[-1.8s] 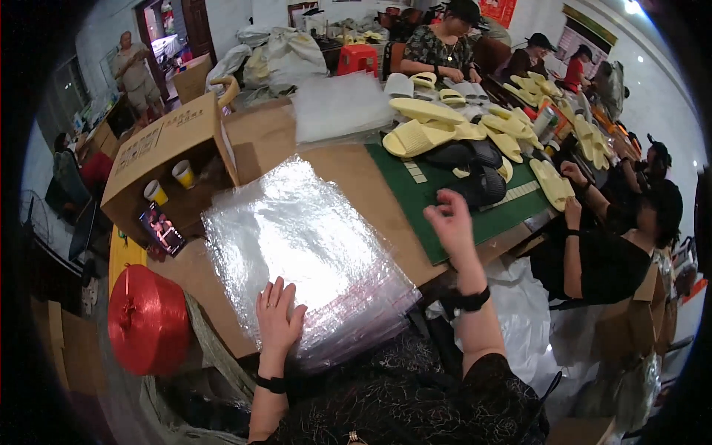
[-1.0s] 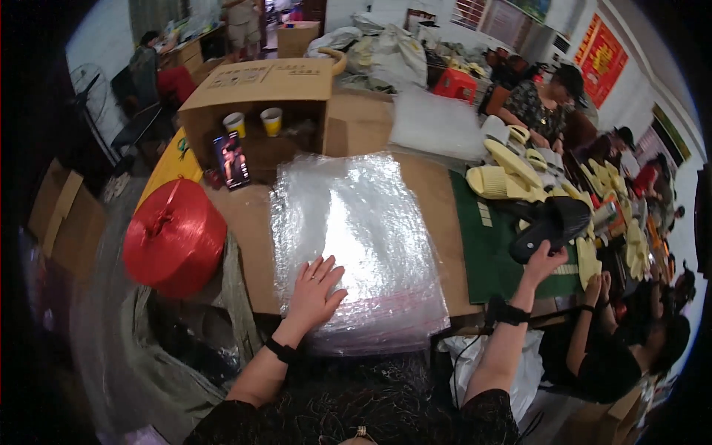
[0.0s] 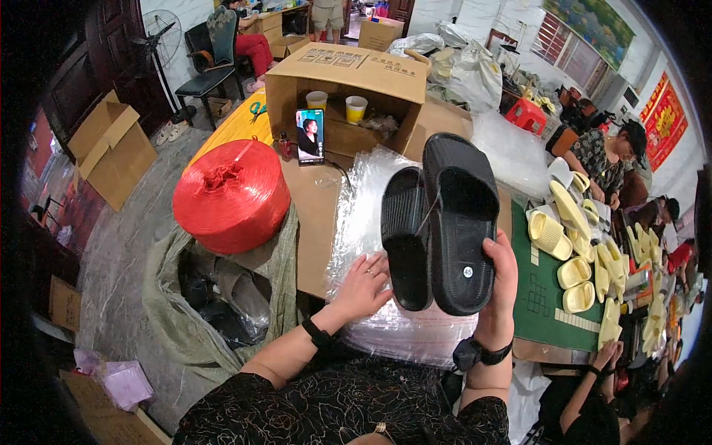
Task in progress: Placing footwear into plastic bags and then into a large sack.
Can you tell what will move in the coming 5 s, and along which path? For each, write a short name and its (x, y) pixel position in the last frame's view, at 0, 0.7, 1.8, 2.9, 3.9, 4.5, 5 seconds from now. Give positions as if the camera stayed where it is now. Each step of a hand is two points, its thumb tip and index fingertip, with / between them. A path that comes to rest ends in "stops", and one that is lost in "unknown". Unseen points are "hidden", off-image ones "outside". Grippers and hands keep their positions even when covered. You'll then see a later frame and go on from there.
pair of black slippers: (442, 226) (430, 229) (476, 260) (447, 314) (426, 240) (424, 248) (424, 248)
clear plastic bag: (367, 222) (367, 222) (367, 222) (411, 241) (419, 247) (418, 257) (418, 257)
left hand: (390, 293)/(388, 272) (392, 293)/(389, 273) (381, 308)/(395, 272) (404, 259)/(416, 249) (385, 309)/(399, 294) (325, 300)/(352, 276) (333, 306)/(351, 298)
right hand: (488, 240)/(482, 227) (482, 232)/(484, 220) (481, 259)/(489, 269) (452, 327)/(465, 326) (409, 257)/(432, 235) (469, 312)/(478, 295) (463, 310)/(473, 289)

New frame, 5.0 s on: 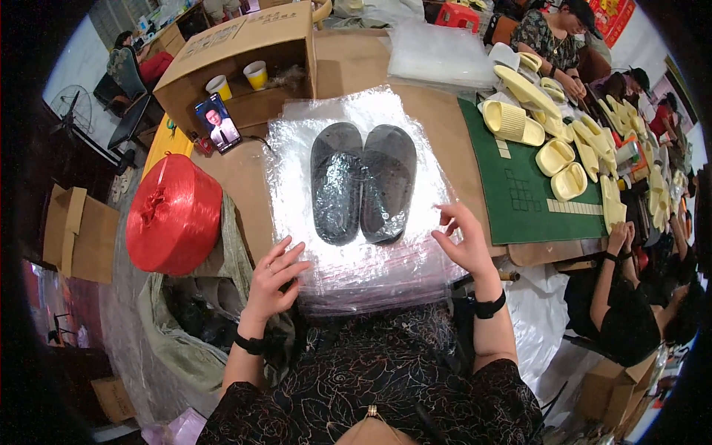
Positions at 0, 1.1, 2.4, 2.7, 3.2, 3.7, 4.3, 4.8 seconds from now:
pair of black slippers: (363, 184) (363, 184) (364, 194) (376, 205) (380, 192) (320, 213) (208, 325) (199, 308)
clear plastic bag: (360, 195) (356, 193) (362, 183) (370, 191) (385, 186) (336, 205) (211, 324) (201, 308)
left hand: (298, 279)/(309, 265) (281, 235)/(285, 234) (322, 223)/(319, 223) (329, 225)/(319, 213) (341, 234)/(349, 219) (313, 285)/(303, 257) (214, 335)/(219, 327) (216, 289)/(219, 285)
right hand: (436, 235)/(436, 208) (430, 277)/(423, 248) (433, 223)/(444, 225) (437, 226)/(442, 216) (410, 232)/(430, 207) (374, 285)/(387, 223) (391, 239)/(390, 222) (380, 239)/(379, 224)

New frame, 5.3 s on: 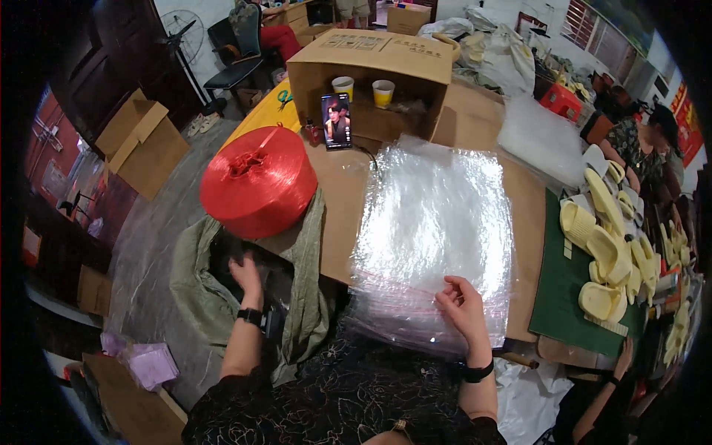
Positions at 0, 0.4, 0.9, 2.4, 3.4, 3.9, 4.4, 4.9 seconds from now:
pair of yellow slippers: (603, 300) (603, 300) (607, 297) (478, 221) (469, 219) (518, 255) (510, 307) (483, 316)
left hand: (249, 251)/(239, 250) (397, 273)/(404, 261) (408, 281)/(416, 262) (415, 282)/(421, 260) (416, 285)/(423, 261) (415, 302)/(425, 259) (422, 284)/(428, 258) (420, 272)/(434, 255)
right hand: (438, 295)/(447, 279) (432, 295)/(444, 279) (586, 283)/(593, 290) (525, 246)/(516, 241) (466, 216)/(479, 218) (521, 261)/(525, 269) (512, 311)/(517, 303) (482, 320)/(486, 308)

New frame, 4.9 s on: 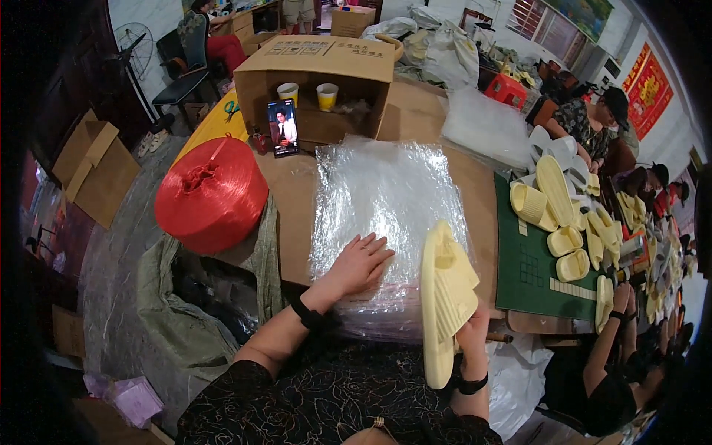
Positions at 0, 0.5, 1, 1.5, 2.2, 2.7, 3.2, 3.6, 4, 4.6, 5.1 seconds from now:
pair of yellow slippers: (447, 298) (411, 309) (433, 286) (405, 220) (404, 223) (404, 223) (404, 223) (406, 229) (406, 230) (408, 224) (431, 214)
clear plastic bag: (387, 231) (391, 221) (392, 223) (396, 227) (395, 232) (395, 232) (395, 224) (400, 219) (399, 221) (402, 217) (431, 207)
left hand: (381, 267)/(392, 249) (383, 235)/(389, 225) (400, 266)/(414, 252) (399, 286)/(418, 280) (328, 284)/(351, 270) (331, 301)/(339, 295) (334, 254)/(333, 257) (350, 244)/(339, 252) (365, 250)/(345, 247) (371, 247)/(367, 240) (379, 262)/(384, 239)
right hand: (448, 304)/(450, 292) (431, 319)/(434, 309) (433, 295)/(442, 290) (409, 235)/(408, 231) (446, 323)/(444, 309) (454, 309)/(450, 301) (462, 280)/(461, 283) (443, 269)/(454, 282) (439, 269)/(453, 272) (440, 276)/(460, 263) (430, 277)/(442, 262)

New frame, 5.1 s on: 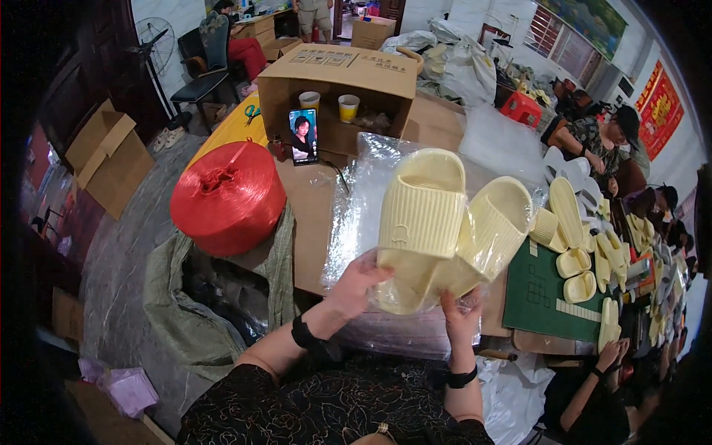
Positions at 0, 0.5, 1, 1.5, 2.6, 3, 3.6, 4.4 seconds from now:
pair of yellow slippers: (447, 231) (358, 245) (184, 288) (226, 314) (217, 303) stops
clear plastic bag: (447, 225) (369, 239) (185, 288) (226, 314) (217, 303) stops
large green woven sack: (218, 303) (218, 303) (218, 303) (218, 303) (218, 320) (216, 310) stops
left hand: (393, 275)/(399, 253) (327, 300)/(327, 275) (220, 302)/(210, 303) (262, 321)/(263, 320) (172, 344)/(141, 344) (299, 281)/(285, 250) (392, 289)/(400, 265) (394, 291)/(400, 265)
right hand: (441, 292)/(454, 279) (410, 330)/(417, 290) (421, 305)/(422, 289) (417, 302)/(417, 289) (417, 303)/(417, 293) (412, 309)/(413, 296) (523, 247)/(541, 243) (558, 208)/(554, 208)

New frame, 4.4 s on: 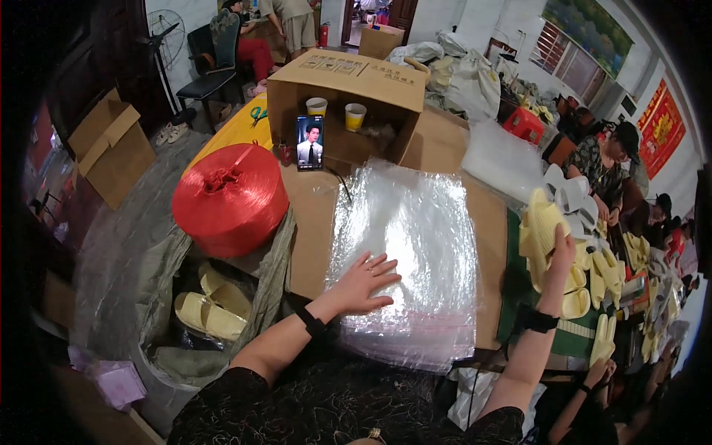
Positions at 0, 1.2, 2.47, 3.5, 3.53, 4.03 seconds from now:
pair of yellow slippers: (542, 237) (407, 241) (410, 243) (463, 275) (467, 279) (467, 299)
left hand: (391, 302)/(398, 276) (390, 301)/(393, 264) (391, 302)/(397, 275) (387, 310)/(398, 275) (386, 311)/(398, 276) (380, 322)/(398, 275)
right hand: (556, 226)/(552, 226) (398, 221)/(394, 218) (404, 240)/(418, 244) (468, 276)/(472, 286) (470, 281)/(474, 291) (473, 302)/(474, 308)

